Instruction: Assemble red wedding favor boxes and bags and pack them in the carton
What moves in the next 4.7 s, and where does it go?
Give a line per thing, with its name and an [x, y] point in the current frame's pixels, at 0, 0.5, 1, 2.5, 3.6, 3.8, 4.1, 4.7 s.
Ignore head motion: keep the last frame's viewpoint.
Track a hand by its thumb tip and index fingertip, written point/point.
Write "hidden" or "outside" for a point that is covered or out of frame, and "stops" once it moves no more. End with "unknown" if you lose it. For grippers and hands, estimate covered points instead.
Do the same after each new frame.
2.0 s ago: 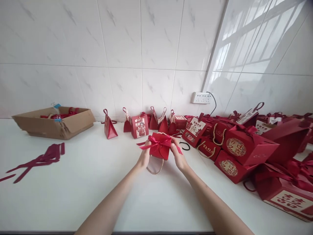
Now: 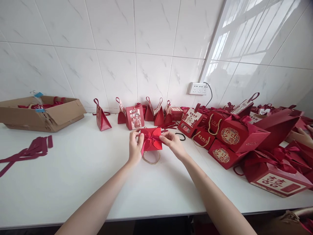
left hand: [143, 133]/[141, 137] [141, 132]/[141, 135] [152, 137]/[145, 127] [150, 134]/[144, 129] [150, 135]/[146, 139] [154, 140]/[146, 138] [149, 139]/[150, 139] [146, 144]/[150, 145]
right hand: [160, 135]/[162, 138] [162, 134]/[164, 139] [162, 136]/[164, 139] [163, 136]/[169, 142] [164, 133]/[168, 141] [166, 132]/[169, 140] stops

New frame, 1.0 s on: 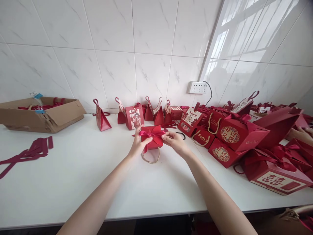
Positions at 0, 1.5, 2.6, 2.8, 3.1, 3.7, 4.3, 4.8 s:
left hand: [151, 137]/[145, 127] [149, 134]/[144, 129] [150, 135]/[145, 138] [154, 139]/[146, 137] [149, 138]/[150, 138] [146, 144]/[150, 144] [145, 129]/[142, 138] [142, 133]/[140, 141]
right hand: [161, 135]/[164, 138] [162, 135]/[169, 142] [164, 133]/[168, 141] [165, 132]/[168, 140] [165, 132]/[169, 139] [166, 131]/[169, 139] [164, 134]/[169, 140] [163, 135]/[167, 142]

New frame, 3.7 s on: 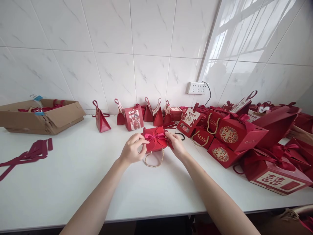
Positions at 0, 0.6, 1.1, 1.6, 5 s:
left hand: [144, 144]/[149, 145] [144, 130]/[141, 139] [141, 134]/[139, 142] [142, 136]/[139, 144] unknown
right hand: [164, 132]/[168, 139] [162, 134]/[168, 141] [162, 136]/[166, 143] [161, 141]/[164, 135] unknown

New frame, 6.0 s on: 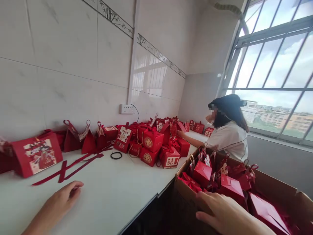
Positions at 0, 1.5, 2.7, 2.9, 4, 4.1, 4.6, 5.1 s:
red triangular favor bag with gold characters: hidden outside [95, 181] stops
right hand: [202, 211]/[200, 205] [107, 169]/[107, 174] [100, 152]/[102, 149] [102, 159]/[99, 160] [104, 164]/[96, 165] [103, 165]/[98, 166] [100, 163]/[99, 160] [101, 161]/[97, 162]

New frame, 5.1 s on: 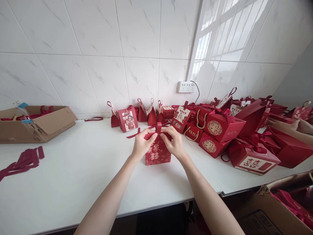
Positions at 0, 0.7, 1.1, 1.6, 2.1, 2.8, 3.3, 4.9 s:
red triangular favor bag with gold characters: [158, 149] [158, 149] [158, 149] [157, 149] [157, 150] [156, 149] [157, 149] [171, 137]
right hand: [162, 133]/[159, 133] [162, 134]/[160, 134] [162, 133]/[160, 134] [163, 132]/[160, 128] [158, 128]/[157, 127] [162, 129]/[160, 125] [162, 133]/[162, 133] [184, 129]/[175, 132]

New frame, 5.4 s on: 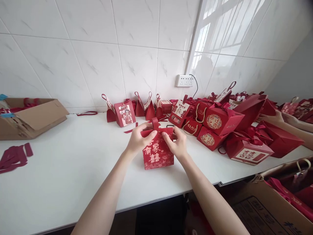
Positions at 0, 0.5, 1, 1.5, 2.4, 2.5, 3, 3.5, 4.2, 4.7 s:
left hand: [157, 131]/[157, 129] [153, 127]/[154, 131] [155, 129]/[155, 130] [157, 131]/[157, 131] [158, 132]/[157, 136] [157, 132]/[157, 136] [158, 133]/[157, 135] [160, 135]/[161, 135] stops

